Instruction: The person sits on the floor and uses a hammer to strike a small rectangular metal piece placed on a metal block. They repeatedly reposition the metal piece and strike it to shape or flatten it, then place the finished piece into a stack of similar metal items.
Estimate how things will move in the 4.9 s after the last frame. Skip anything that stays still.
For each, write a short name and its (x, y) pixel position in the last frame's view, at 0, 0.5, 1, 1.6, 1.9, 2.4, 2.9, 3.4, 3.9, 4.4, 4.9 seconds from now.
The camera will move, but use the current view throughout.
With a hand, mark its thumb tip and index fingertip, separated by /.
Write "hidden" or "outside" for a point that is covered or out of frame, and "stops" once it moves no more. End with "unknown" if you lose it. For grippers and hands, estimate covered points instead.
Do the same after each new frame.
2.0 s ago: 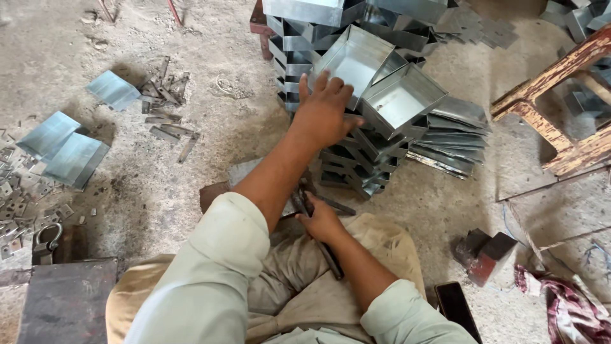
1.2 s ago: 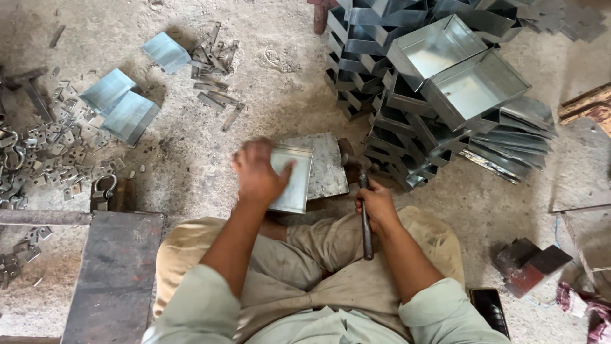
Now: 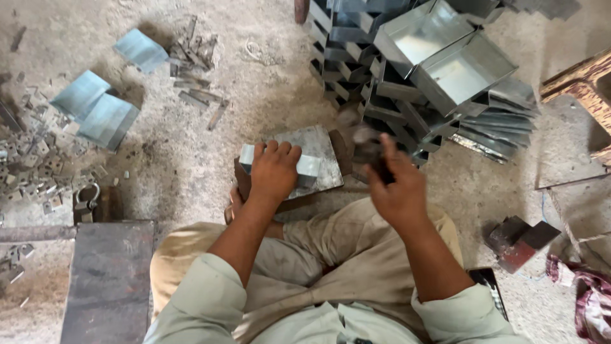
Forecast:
hammer: (372, 158) (364, 157) (344, 169) (509, 125) (301, 141) (303, 139) (371, 133) (363, 161) (356, 170) (521, 184) (366, 168)
rectangular sheet-metal tray: (281, 165) (282, 166) (281, 168) (314, 159) (304, 158) (309, 158) (279, 160) (281, 163) (287, 163) (276, 181) (271, 183)
left hand: (293, 159)/(295, 155) (292, 159)/(294, 156) (293, 159)/(294, 156) (293, 165)/(283, 150) (291, 164)/(280, 148) (291, 163)/(281, 152) (283, 159)/(289, 147) (286, 158)/(291, 148) (302, 192)/(286, 138) (288, 174)/(261, 140) (279, 172)/(256, 147)
right hand: (368, 168)/(380, 139) (354, 173)/(362, 148) (347, 184)/(350, 159) (446, 153)/(455, 137) (308, 158)/(308, 135) (303, 162)/(306, 131) (360, 156)/(379, 124) (355, 175)/(362, 153) (352, 184)/(354, 164) (455, 190)/(475, 178) (355, 175)/(366, 149)

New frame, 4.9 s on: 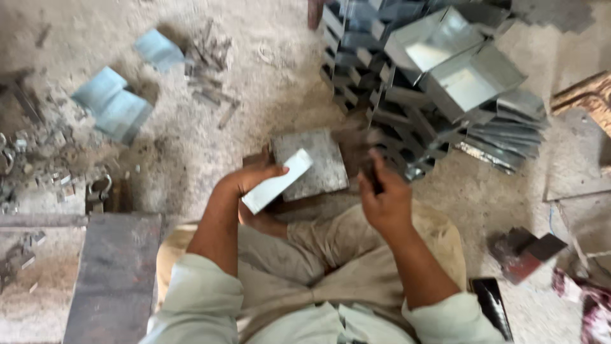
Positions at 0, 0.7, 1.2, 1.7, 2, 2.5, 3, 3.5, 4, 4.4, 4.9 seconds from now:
hammer: (370, 167) (391, 155) (442, 164) (354, 165) (376, 165) (335, 170) (330, 171) (326, 164) (359, 170) stops
rectangular sheet-metal tray: (277, 181) (285, 178) (295, 145) (294, 145) (288, 152) (287, 157) (287, 156) (289, 159) (285, 158) (288, 159) (256, 175)
left hand: (286, 170)/(263, 146) (293, 180)/(261, 130) (310, 176)/(270, 123) (307, 175)/(269, 122) (294, 179)/(279, 126) (293, 181)/(281, 130) (293, 181)/(280, 132) (294, 184)/(283, 133) (309, 163)/(277, 133) (301, 170)/(295, 134) (252, 173)/(230, 168)
right hand: (359, 174)/(371, 150) (380, 172)/(399, 146) (403, 172)/(407, 159) (358, 179)/(363, 155) (370, 178)/(381, 148) (342, 182)/(342, 154) (338, 180)/(339, 155) (332, 179)/(333, 154) (351, 178)/(350, 169) stops

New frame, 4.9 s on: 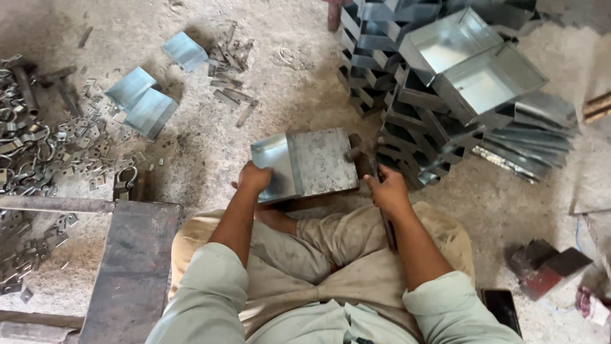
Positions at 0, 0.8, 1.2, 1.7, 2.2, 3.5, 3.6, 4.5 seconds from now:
hammer: (374, 172) (447, 136) (409, 127) (402, 124) (317, 125) (376, 168) (400, 144) (377, 151)
rectangular sheet-metal tray: (275, 167) (295, 158) (294, 159) (335, 155) (329, 155) (311, 160) (310, 154) (299, 171)
left hand: (271, 165)/(251, 159) (305, 152)/(308, 149) (306, 161)/(308, 147) (316, 154)/(310, 146) (313, 155)/(309, 148) (320, 172)/(310, 133) (316, 185)/(310, 130) (305, 157)/(281, 140)
right hand: (366, 176)/(366, 171) (411, 154)/(418, 149) (401, 150)/(422, 122) (381, 138)/(384, 128) (325, 151)/(329, 119) (373, 177)/(381, 161) (394, 166)/(409, 147) (380, 168)/(387, 158)

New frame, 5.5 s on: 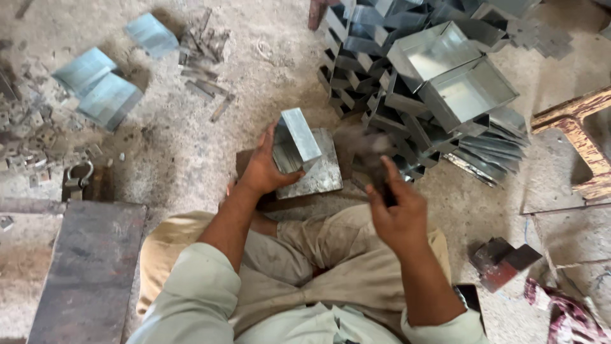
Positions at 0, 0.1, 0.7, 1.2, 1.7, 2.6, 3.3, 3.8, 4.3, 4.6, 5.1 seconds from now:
hammer: (378, 170) (392, 165) (406, 154) (341, 184) (351, 186) (333, 197) (345, 211) (345, 189) (407, 136) (346, 153) (336, 152)
rectangular sheet-metal tray: (296, 141) (297, 142) (273, 177) (269, 183) (130, 71) stops
rectangular sheet-metal tray: (468, 94) (468, 94) (468, 94) (468, 94) (468, 94) (445, 105) (271, 184) (281, 161) (278, 155) stops
left hand: (302, 176)/(274, 119) (302, 175)/(273, 119) (277, 163)/(257, 143) (277, 181)/(253, 134) (261, 118)/(244, 85) (282, 157)/(276, 148) (255, 180)/(250, 170) (258, 156)/(256, 144) (281, 152)/(288, 145) stops
right hand: (370, 190)/(383, 162) (374, 187)/(391, 159) (380, 176)/(396, 153) (338, 193)/(344, 168) (350, 189)/(359, 169) (424, 132)/(433, 108) (321, 185)/(322, 167) (335, 187)/(356, 161) (390, 146)/(413, 122) (351, 155)/(357, 130) (340, 160)/(343, 136)

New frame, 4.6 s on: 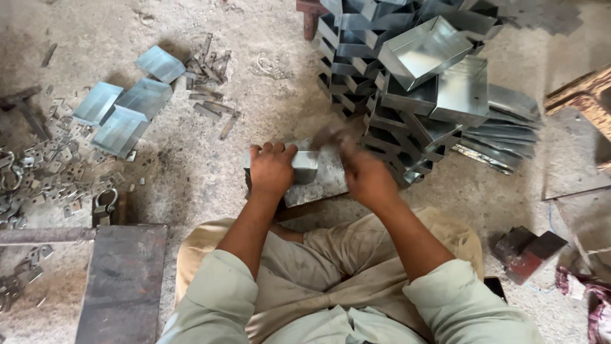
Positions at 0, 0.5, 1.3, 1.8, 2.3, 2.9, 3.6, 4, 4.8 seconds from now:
hammer: (347, 155) (339, 154) (309, 133) (325, 132) (411, 144) (356, 157) (354, 172) (365, 157) (351, 159)
rectangular sheet-metal tray: (282, 164) (283, 168) (312, 156) (315, 156) (288, 167) (284, 166) (293, 171) (293, 169) (280, 184)
left hand: (287, 159)/(292, 154) (289, 159)/(292, 152) (299, 158)/(297, 148) (297, 157)/(295, 145) (294, 159)/(301, 154) (289, 159)/(296, 154) (302, 172)/(287, 148) (301, 198)/(282, 141) (285, 170)/(261, 152)
right hand: (352, 156)/(355, 132) (343, 162)/(344, 139) (317, 145)/(310, 117) (325, 147)/(323, 118) (392, 148)/(397, 137) (353, 165)/(358, 146) (353, 184)/(358, 167) (360, 172)/(366, 151) (341, 170)/(351, 148)

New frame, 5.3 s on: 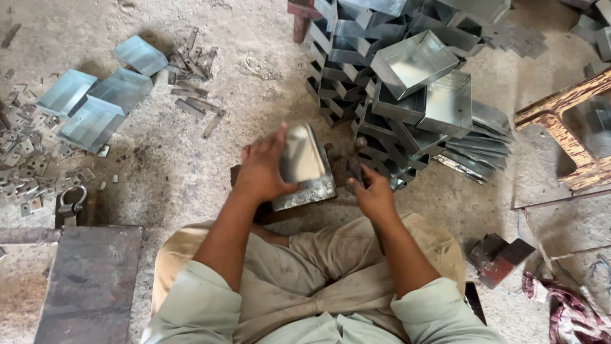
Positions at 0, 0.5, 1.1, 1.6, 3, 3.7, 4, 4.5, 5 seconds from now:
hammer: (356, 172) (349, 178) (362, 169) (355, 157) (309, 144) (378, 151) (379, 153) (335, 175) (349, 164)
rectangular sheet-metal tray: (295, 156) (286, 178) (274, 171) (277, 167) (305, 161) (294, 159) (288, 166) (281, 174) (288, 175)
left hand: (299, 191)/(278, 124) (282, 203)/(292, 155) (274, 164)/(281, 155) (279, 163)/(286, 156) (290, 162)/(285, 148) (289, 162)/(299, 148) (290, 164)/(302, 152) (280, 161)/(277, 147) (295, 174)/(286, 147)
right hand: (350, 179)/(353, 166) (345, 188)/(348, 178) (355, 179)/(362, 160) (362, 173)/(362, 156) (310, 158)/(313, 132) (371, 166)/(384, 142) (366, 165)/(376, 147) (336, 185)/(343, 173) (340, 171)/(347, 167)

